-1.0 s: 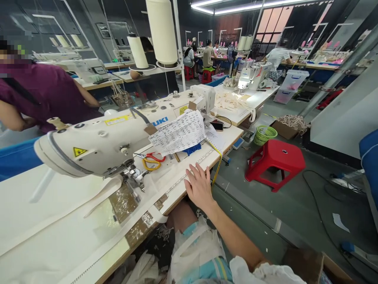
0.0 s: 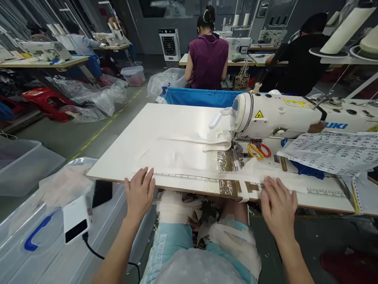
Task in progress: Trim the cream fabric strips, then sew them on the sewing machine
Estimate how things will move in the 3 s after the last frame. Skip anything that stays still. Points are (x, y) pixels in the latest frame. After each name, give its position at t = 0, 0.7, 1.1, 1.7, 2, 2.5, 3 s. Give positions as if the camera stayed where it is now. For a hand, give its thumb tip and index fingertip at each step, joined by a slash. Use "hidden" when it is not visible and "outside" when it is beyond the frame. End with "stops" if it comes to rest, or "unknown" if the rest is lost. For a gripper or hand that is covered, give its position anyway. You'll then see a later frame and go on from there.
cream fabric strip: (210, 173) (215, 174) (199, 150) (178, 141) stops
cream fabric strip: hidden hidden hidden (223, 227) (234, 222) (230, 245) (226, 167)
left hand: (153, 179)/(154, 169) (162, 174)/(162, 172) (136, 137)/(134, 141) (198, 223)/(201, 221) (229, 225)/(229, 238) (216, 241)/(207, 240) (142, 154)/(146, 153)
right hand: (263, 192)/(261, 181) (278, 193)/(277, 186) (258, 166)/(258, 164) (232, 223)/(233, 221) (242, 223)/(239, 225) (247, 241)/(251, 255) (313, 191)/(306, 182)

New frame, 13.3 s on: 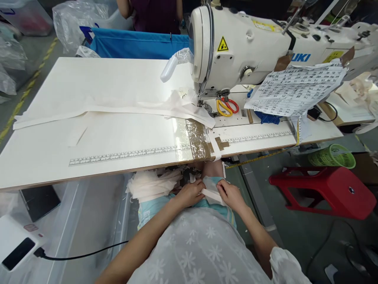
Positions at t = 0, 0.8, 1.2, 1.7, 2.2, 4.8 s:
cream fabric strip: (212, 194) (209, 188) (216, 182) (189, 154) (184, 143) (199, 141)
left hand: (202, 194)/(204, 191) (199, 191)/(201, 189) (206, 180)/(204, 183) (113, 163)/(114, 166) (99, 162)/(107, 155) unknown
right hand: (218, 185)/(218, 189) (213, 182)/(215, 185) (230, 164)/(233, 169) (265, 134)/(264, 136) (260, 144)/(253, 140) (251, 142)/(249, 134)

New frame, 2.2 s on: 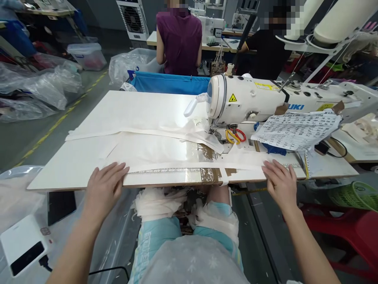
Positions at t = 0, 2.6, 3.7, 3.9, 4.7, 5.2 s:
cream fabric strip: (195, 166) (208, 165) (171, 202) (159, 206) hidden hidden
cream fabric strip: hidden hidden hidden hidden (210, 237) (204, 164)
right hand: (267, 174)/(260, 169) (258, 171)/(256, 163) (217, 209)/(215, 203) (221, 208)/(222, 213) (217, 220)/(214, 222) (280, 170)/(274, 162)

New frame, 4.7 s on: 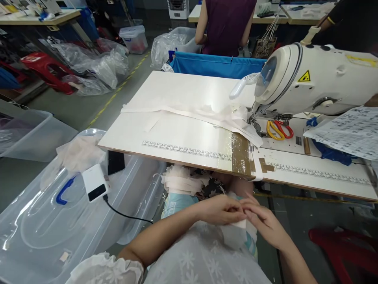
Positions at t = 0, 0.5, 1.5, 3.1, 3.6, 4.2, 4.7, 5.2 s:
cream fabric strip: (237, 225) (243, 153) (222, 158) (235, 159) (237, 158) (226, 158) (219, 168) (188, 181)
left hand: (247, 218)/(236, 221) (162, 135)/(162, 136) (164, 152)/(161, 141) unknown
right hand: (246, 211)/(242, 213) (348, 181)/(337, 169) (290, 184)/(292, 169) (297, 175)/(298, 165) (304, 173)/(305, 165) (290, 178)/(291, 166) (286, 187)/(282, 179) (241, 203)/(241, 204)

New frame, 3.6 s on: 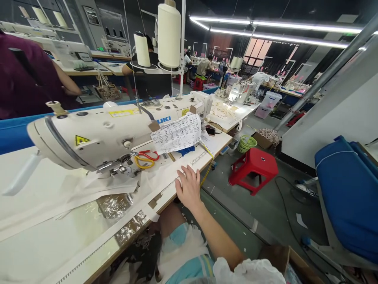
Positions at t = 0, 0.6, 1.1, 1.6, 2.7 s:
cream fabric strip: (125, 219) (105, 238) (108, 258) outside hidden
right hand: (178, 179)/(176, 172) (169, 195)/(163, 186) (174, 202)/(169, 198) (171, 245)/(174, 242) (171, 245)/(172, 248)

